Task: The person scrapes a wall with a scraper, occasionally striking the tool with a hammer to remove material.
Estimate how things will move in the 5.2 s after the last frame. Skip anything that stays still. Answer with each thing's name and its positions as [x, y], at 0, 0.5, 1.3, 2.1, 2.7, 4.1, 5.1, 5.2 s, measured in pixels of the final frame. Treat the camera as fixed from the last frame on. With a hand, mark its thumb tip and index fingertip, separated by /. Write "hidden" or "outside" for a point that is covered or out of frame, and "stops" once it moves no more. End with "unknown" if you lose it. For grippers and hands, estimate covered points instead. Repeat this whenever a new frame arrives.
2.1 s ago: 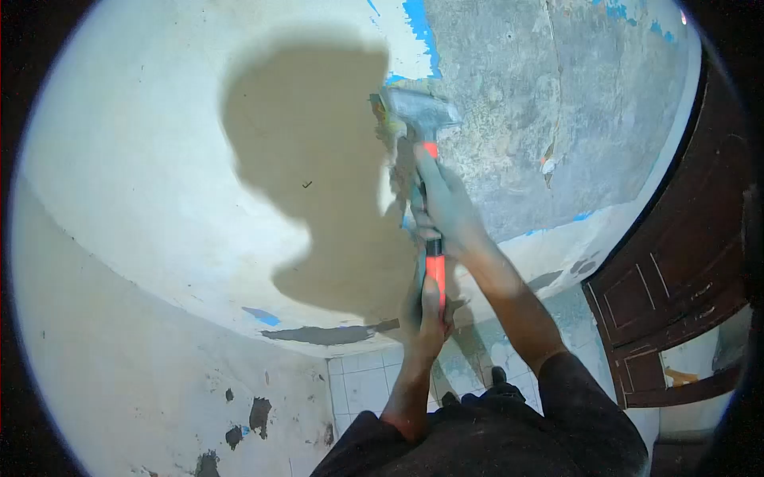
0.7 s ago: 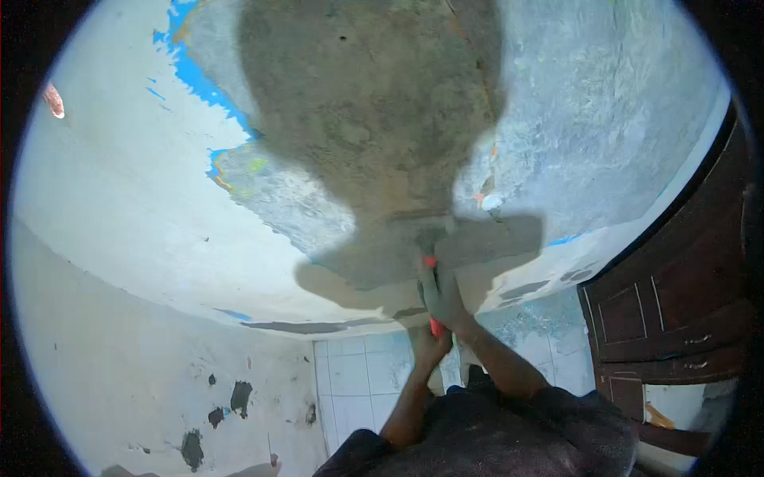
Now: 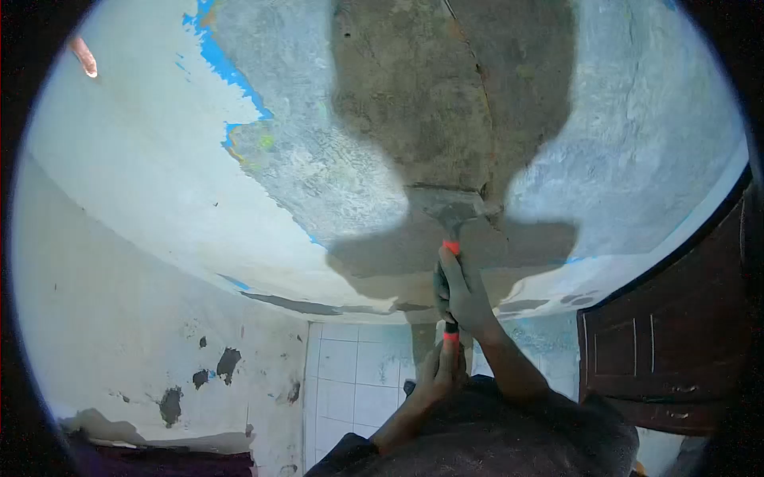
wide-bladed scraper with orange and black handle: [451, 247] [458, 239] [422, 197] [329, 202] [293, 195] [289, 186] [288, 190] [290, 193]
left hand: [445, 339]/[460, 351] [450, 347]/[461, 355] [419, 323]/[448, 330] [365, 358]/[340, 329] [324, 363]/[313, 336] [339, 355]/[318, 322] [332, 346]/[314, 315] [334, 349]/[314, 318]
right hand: [441, 247]/[439, 275] [447, 241]/[445, 270] [402, 210]/[411, 249] [328, 198]/[323, 242] [300, 177]/[275, 224] [286, 164]/[286, 216] [277, 172]/[280, 219] [285, 177]/[285, 226]

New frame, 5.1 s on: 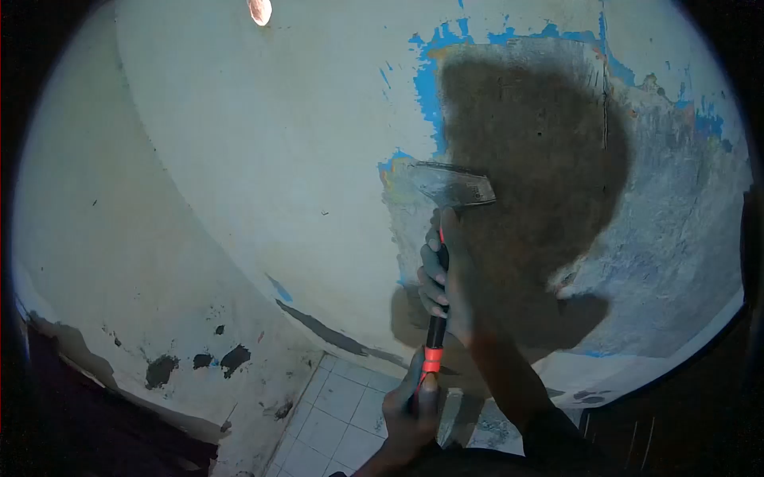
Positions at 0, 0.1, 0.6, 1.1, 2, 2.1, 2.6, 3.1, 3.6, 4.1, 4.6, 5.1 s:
wide-bladed scraper with orange and black handle: [444, 233] [443, 236] [425, 249] [410, 239] [401, 227] [407, 234] [385, 129] [414, 233] [410, 225] [422, 224] [423, 252] [428, 230]
left hand: [426, 378]/[410, 347] [425, 381]/[410, 349] [400, 376]/[394, 348] [389, 369]/[386, 345] [372, 361]/[371, 341] [373, 354]/[369, 328] [360, 299]/[364, 278] [384, 362]/[379, 334] [372, 369]/[382, 351] [396, 358]/[390, 324] [392, 372]/[389, 343] [399, 365]/[390, 332]
right hand: [452, 216]/[433, 255] [453, 222]/[434, 262] [420, 284]/[402, 302] [401, 270]/[392, 302] [390, 258]/[378, 288] [392, 258]/[382, 289] [376, 178]/[365, 218] [402, 258]/[394, 292] [397, 255]/[385, 289] [411, 236]/[404, 274] [412, 271]/[396, 301] [417, 247]/[407, 283]

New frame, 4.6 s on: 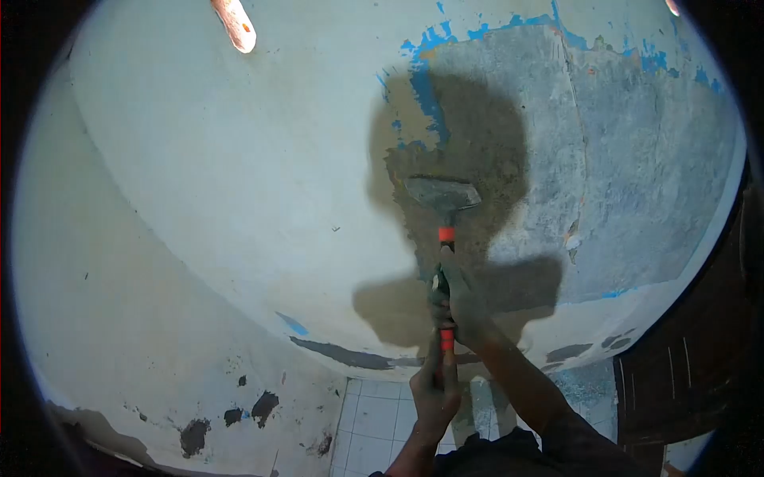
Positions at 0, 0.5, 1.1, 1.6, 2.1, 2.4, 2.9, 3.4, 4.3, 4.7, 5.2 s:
wide-bladed scraper with orange and black handle: [446, 235] [449, 212] [437, 123] [455, 184] [459, 201] [463, 198] [463, 200] [470, 207] [455, 190] [444, 214] [427, 202]
left hand: [448, 356]/[435, 332] [456, 344]/[437, 318] [446, 286]/[444, 272] [470, 333]/[447, 308] [471, 339]/[450, 316] [478, 342]/[462, 319] [466, 352]/[452, 324] [475, 348]/[456, 320] [468, 340]/[472, 330] [457, 353]/[439, 325] [434, 341]/[419, 313]
right hand: [444, 253]/[437, 285] [446, 228]/[446, 263] [440, 149]/[437, 194] [456, 200]/[459, 241] [455, 216]/[461, 254] [459, 214]/[463, 253] [458, 215]/[457, 253] [460, 222]/[464, 259] [451, 211]/[451, 247] [437, 231]/[442, 265] [418, 212]/[424, 249]

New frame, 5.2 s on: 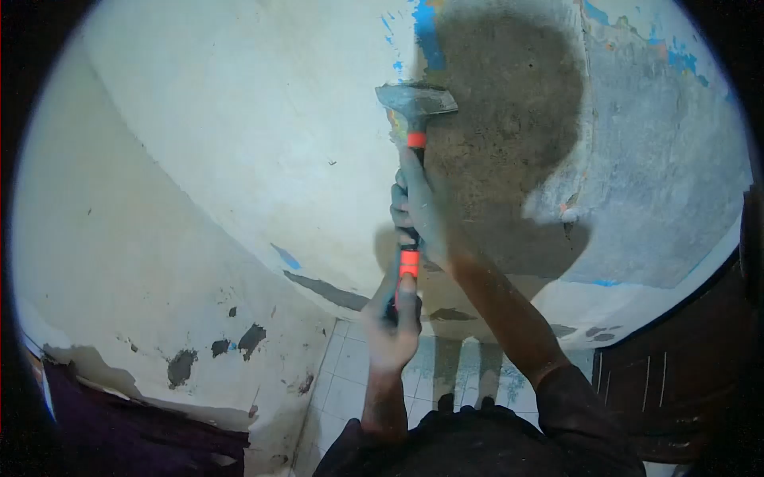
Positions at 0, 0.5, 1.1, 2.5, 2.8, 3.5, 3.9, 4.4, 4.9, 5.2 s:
wide-bladed scraper with orange and black handle: [417, 141] [414, 154] [411, 147] [402, 143] [398, 134] [399, 160] [407, 72] [453, 216] [432, 196] [427, 184]
left hand: [406, 280]/[398, 252] [406, 284]/[398, 255] [418, 281]/[425, 292] [382, 268]/[375, 239] [378, 261]/[374, 235] [372, 281]/[369, 253] [382, 223]/[377, 193] [429, 307]/[429, 287] [420, 297]/[425, 280] [420, 293]/[422, 276]
right hand: [405, 149]/[408, 187] [400, 155]/[404, 190] [402, 158]/[401, 190] [391, 146]/[382, 177] [385, 136]/[380, 170] [397, 153]/[386, 186] [409, 63]/[388, 99] [449, 212]/[440, 234] [428, 196]/[419, 217] [429, 188]/[414, 207]

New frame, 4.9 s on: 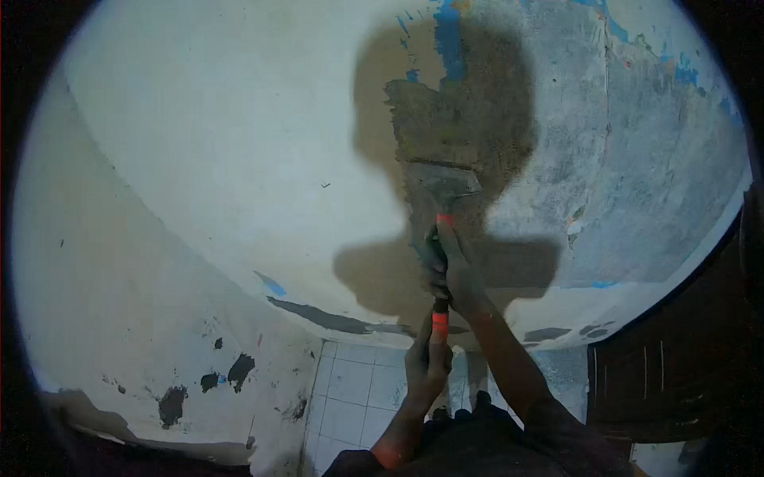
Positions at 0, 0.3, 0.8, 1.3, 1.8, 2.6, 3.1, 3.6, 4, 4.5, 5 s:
wide-bladed scraper with orange and black handle: [444, 221] [439, 208] [435, 202] [433, 213] [431, 209] [429, 204] [416, 179] [422, 186] [446, 173] [439, 169] [457, 225]
left hand: [437, 330]/[437, 309] [439, 327]/[435, 305] [441, 320]/[438, 302] [430, 336]/[422, 317] [418, 331]/[417, 313] [425, 327]/[418, 305] [416, 312]/[428, 308] [418, 312]/[426, 305] [440, 322]/[430, 292] [405, 313]/[399, 291] [451, 315]/[455, 316]
right hand: [444, 223]/[434, 246] [445, 214]/[428, 236] [444, 217]/[430, 242] [437, 226]/[421, 253] [436, 219]/[420, 249] [434, 213]/[421, 246] [420, 187]/[410, 225] [421, 195]/[417, 230] [458, 180]/[441, 219] [444, 179]/[426, 211] [460, 229]/[455, 261]

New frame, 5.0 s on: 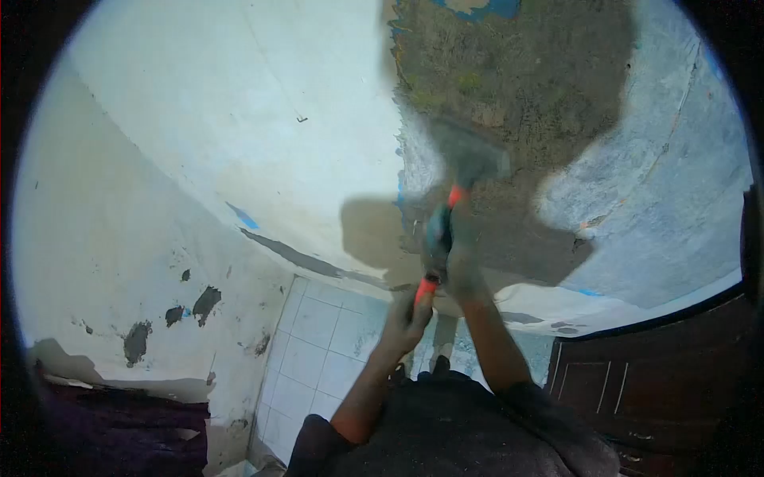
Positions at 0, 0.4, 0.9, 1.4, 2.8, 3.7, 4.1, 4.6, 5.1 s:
wide-bladed scraper with orange and black handle: [456, 196] [435, 265] [430, 264] [436, 240] [442, 211] [435, 189] [431, 188] [427, 174] [436, 174]
left hand: [427, 296]/[431, 295] [439, 321]/[434, 330] [431, 323]/[424, 333] [426, 307]/[418, 316] [404, 337]/[399, 300] [397, 333]/[393, 297] [396, 322]/[392, 290] [390, 314]/[384, 281] [396, 315]/[390, 281]
right hand: [460, 205]/[444, 241] [432, 267]/[427, 287] [423, 265]/[418, 284] [431, 243]/[419, 262] [439, 211]/[418, 231] [424, 190]/[407, 220] [418, 187]/[408, 222] [413, 177]/[402, 211] [423, 171]/[408, 210]

